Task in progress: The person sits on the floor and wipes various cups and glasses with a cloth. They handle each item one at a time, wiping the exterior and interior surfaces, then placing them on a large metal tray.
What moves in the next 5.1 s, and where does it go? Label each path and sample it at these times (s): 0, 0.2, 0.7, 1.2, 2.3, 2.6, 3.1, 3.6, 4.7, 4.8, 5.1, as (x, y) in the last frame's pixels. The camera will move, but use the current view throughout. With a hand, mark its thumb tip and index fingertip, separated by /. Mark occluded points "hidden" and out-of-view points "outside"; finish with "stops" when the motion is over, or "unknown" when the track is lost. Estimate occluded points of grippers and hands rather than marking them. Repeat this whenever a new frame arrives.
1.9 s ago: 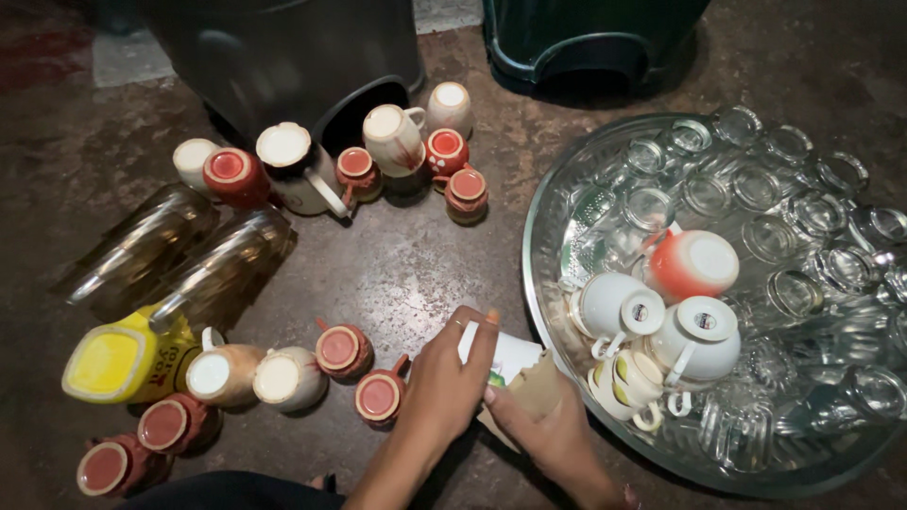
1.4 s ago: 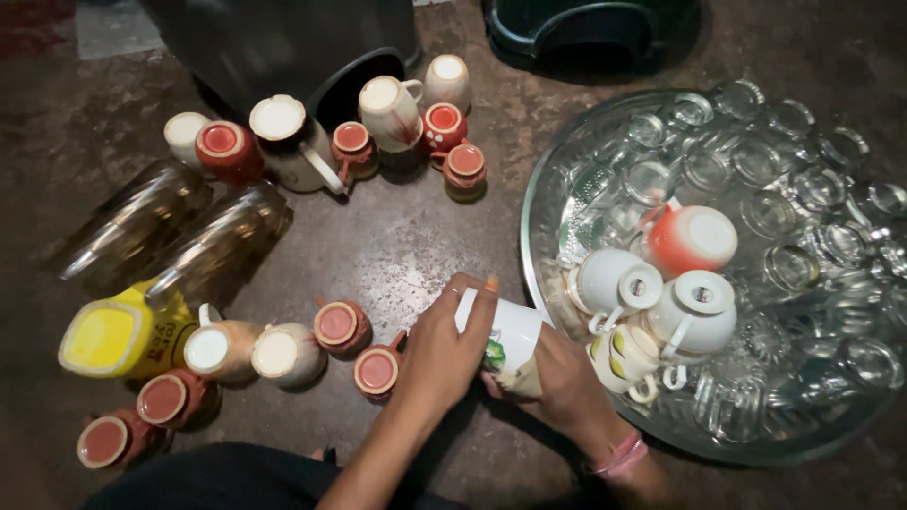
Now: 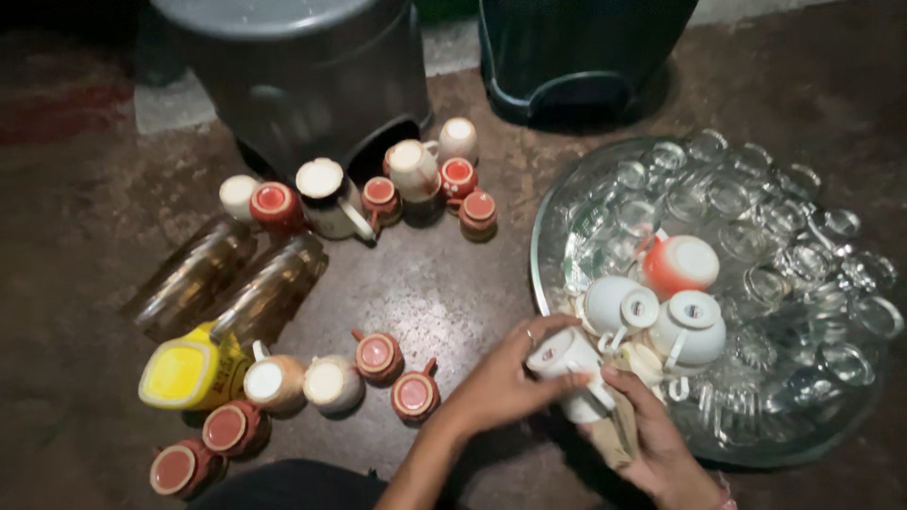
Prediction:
white mug with green flower print: (572, 374) (571, 372) (545, 370) (547, 372) (542, 351) (542, 342) (556, 361) (548, 349) (534, 352) stops
beige cloth: (614, 429) (617, 418) (583, 400) (563, 410) (570, 383) (575, 383) (600, 394) (587, 385) (577, 396) (573, 392) (563, 386)
left hand: (580, 384)/(571, 323) (585, 388)/(563, 319) (549, 337)/(513, 336) (545, 333)/(519, 345) (546, 327)/(527, 313) (554, 331)/(530, 316) (574, 346)/(548, 303) (535, 318)/(525, 318) (547, 324)/(523, 312) (539, 319)/(521, 318) (529, 311)/(523, 329)
right hand: (608, 372)/(581, 364) (609, 361)/(578, 362) (573, 390)/(553, 367) (526, 418)/(535, 377) (529, 397)/(540, 356) (553, 370)/(550, 329) (582, 348)/(546, 347) (550, 390)/(556, 342) (565, 357)/(549, 348) (552, 361)/(541, 351) (524, 390)/(531, 362)

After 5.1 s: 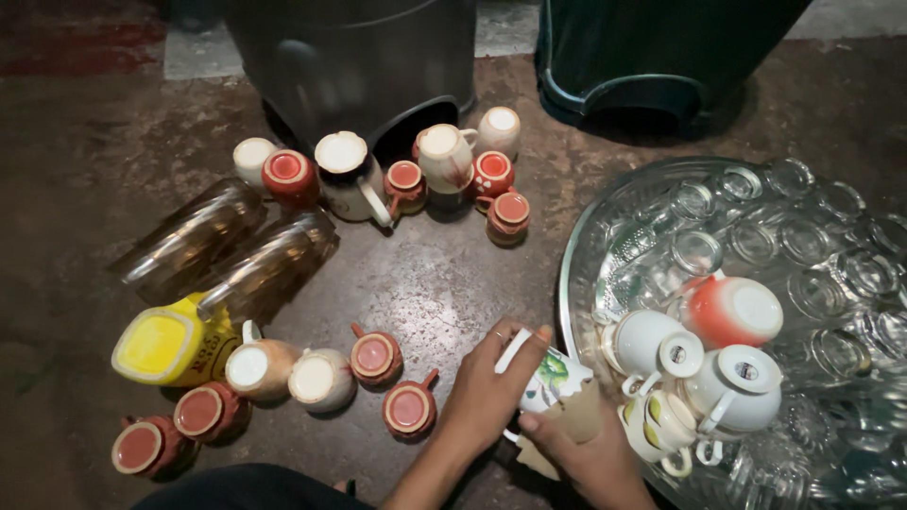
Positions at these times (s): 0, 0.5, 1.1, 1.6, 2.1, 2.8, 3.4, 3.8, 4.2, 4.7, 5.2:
white mug with green flower print: (546, 375) (545, 378) (532, 375) (516, 339) (533, 367) (525, 355) (538, 406) (546, 399) (510, 360) (502, 354) (517, 364)
beige cloth: (570, 421) (566, 427) (581, 426) (594, 369) (574, 384) (566, 397) (578, 413) (613, 370) (587, 388) (590, 404) (599, 401)
left hand: (543, 335)/(534, 351) (552, 343)/(533, 349) (535, 330)/(528, 334) (477, 308)/(515, 324) (501, 323)/(530, 340) (526, 347)/(536, 336) (538, 402)/(549, 368) (558, 401)/(545, 380) (530, 350)/(533, 333) (523, 345)/(528, 328) (540, 361)/(536, 347)
right hand: (524, 419)/(537, 386) (545, 411)/(542, 386) (581, 372)/(543, 369) (566, 410)/(582, 326) (521, 415)/(557, 344) (533, 426)/(562, 348) (535, 430)/(554, 363) (606, 370)/(587, 346) (544, 409)/(571, 340) (547, 411)/(573, 358) (551, 411)/(580, 352)

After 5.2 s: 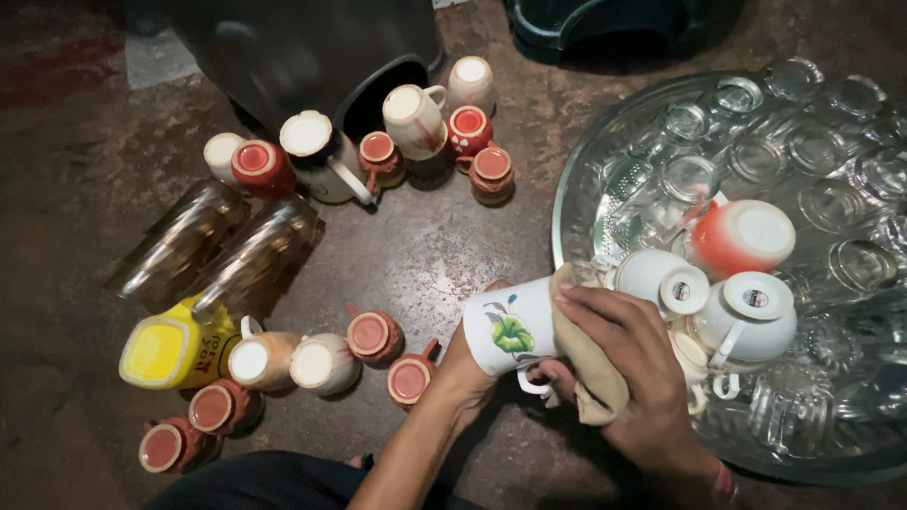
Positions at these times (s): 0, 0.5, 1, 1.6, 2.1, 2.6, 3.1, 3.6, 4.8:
white mug with green flower print: (513, 326) (518, 327) (514, 327) (514, 318) (543, 342) (557, 327) (534, 357) (551, 398) outside
beige cloth: (588, 354) (590, 343) (593, 356) (662, 338) (603, 345) (625, 358) (665, 397) (610, 450) outside
left hand: (536, 320)/(531, 306) (536, 324)/(531, 309) (524, 316)/(521, 311) (522, 315)/(511, 306) (563, 345)/(538, 316) (534, 318)/(556, 290) (514, 379)/(527, 298) (512, 379)/(531, 356) (503, 360)/(507, 345)
right hand: (542, 370)/(562, 306) (544, 364)/(566, 290) (545, 363)/(575, 329) (618, 340)/(619, 286) (549, 359)/(568, 300) (597, 363)/(602, 339) (666, 407)/(643, 373) (616, 426)/(573, 375) outside

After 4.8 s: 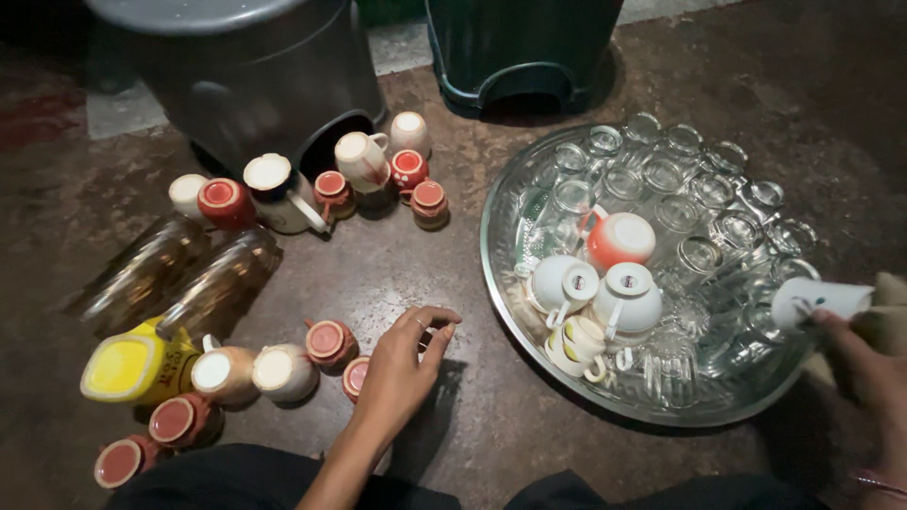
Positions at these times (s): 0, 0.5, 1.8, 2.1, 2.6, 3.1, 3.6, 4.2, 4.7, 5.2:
white mug with green flower print: (822, 306) (769, 320) (762, 327) stops
beige cloth: (882, 312) (813, 311) (673, 287) (674, 287) (620, 313) (340, 354) (310, 353) (294, 344) (302, 340) (159, 284)
yellow smiley mug: (139, 366) (139, 366) (139, 366) (139, 366) (139, 366) (139, 366) (139, 366) (182, 357) (152, 364) (45, 343)
tall amber glass: (220, 285) (220, 285) (220, 285) (220, 285) (220, 285) (220, 285) (220, 285) (220, 285) (220, 285) (213, 310)
left hand: (450, 329)/(453, 319) (457, 330)/(462, 318) (457, 321)/(458, 312) (469, 329)/(470, 316) (321, 281)/(309, 259) (324, 280)/(316, 262) (303, 271)/(299, 250) (209, 359)/(165, 333) (181, 371)/(130, 338) (106, 358)/(35, 315)
right hand: (809, 318)/(822, 317) (772, 328)/(795, 288) (641, 293)/(671, 266) (648, 289)/(663, 275) (598, 318)/(608, 289) (356, 382)/(326, 325) (327, 367)/(305, 326) (310, 370)/(277, 326) (316, 363)/(284, 321) (198, 292)/(140, 267)

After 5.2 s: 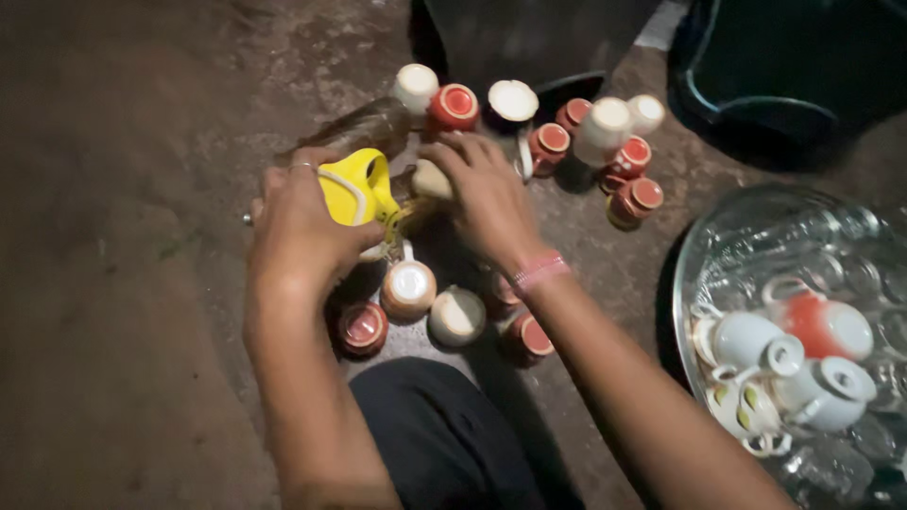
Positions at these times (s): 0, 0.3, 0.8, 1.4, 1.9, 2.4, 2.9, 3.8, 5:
beige cloth: (431, 180) (437, 185) (489, 157) (370, 141) (388, 160) (452, 188) (647, 311) (761, 417) (692, 403)
yellow smiley mug: (351, 198) (320, 184) (319, 177) (355, 179) (365, 191) (390, 194) (493, 205) (718, 416) hidden
tall amber glass: (425, 221) (438, 219) (544, 264) stops
tall amber glass: (354, 133) (354, 133) (354, 133) (409, 154) (455, 172) (468, 201) (540, 235) stops
left hand: (377, 237)/(332, 157) (355, 225)/(301, 146) (354, 218)/(291, 143) (373, 218)/(324, 145) (388, 212)/(329, 148) (410, 213)/(353, 150) (504, 206)/(441, 164) (757, 470)/(678, 391) (618, 319)/(626, 355)
right hand: (456, 206)/(429, 154) (449, 207)/(427, 167) (504, 190)/(480, 130) (382, 146)/(367, 122) (410, 157)/(397, 133) (472, 184)/(462, 165) (630, 313)/(671, 270) (782, 418)/(732, 388) (679, 465)/(706, 394)

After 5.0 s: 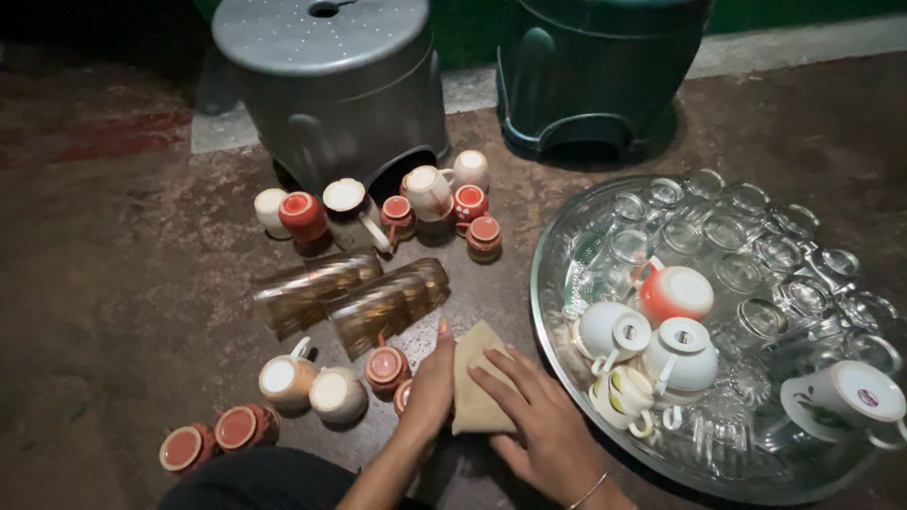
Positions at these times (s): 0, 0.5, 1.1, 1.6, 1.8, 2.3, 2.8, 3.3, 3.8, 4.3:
beige cloth: (482, 380) (539, 380) (546, 376) (549, 402) (572, 373) (517, 382) (498, 392) (553, 391) (503, 376) (538, 371)
yellow smiley mug: hidden (515, 437) (479, 353) (509, 365) (524, 353) (476, 369) (471, 364) (516, 410) (453, 353) (478, 349)
left hand: (440, 329)/(476, 357) (512, 373)/(514, 401) (441, 316)/(460, 336) (499, 340)/(504, 354) (505, 340)/(512, 351) (449, 310)/(479, 354) (454, 323)/(472, 369) (541, 381)/(522, 384) (413, 314)/(434, 329) (469, 320)/(484, 329)
right hand: (499, 440)/(476, 368) (522, 383)/(521, 353) (532, 376)/(518, 369) (549, 370)/(516, 360) (551, 363)/(538, 339) (487, 425)/(507, 357) (504, 436)/(464, 373) (531, 386)/(517, 354) (485, 409)/(499, 342) (515, 385)/(527, 326)

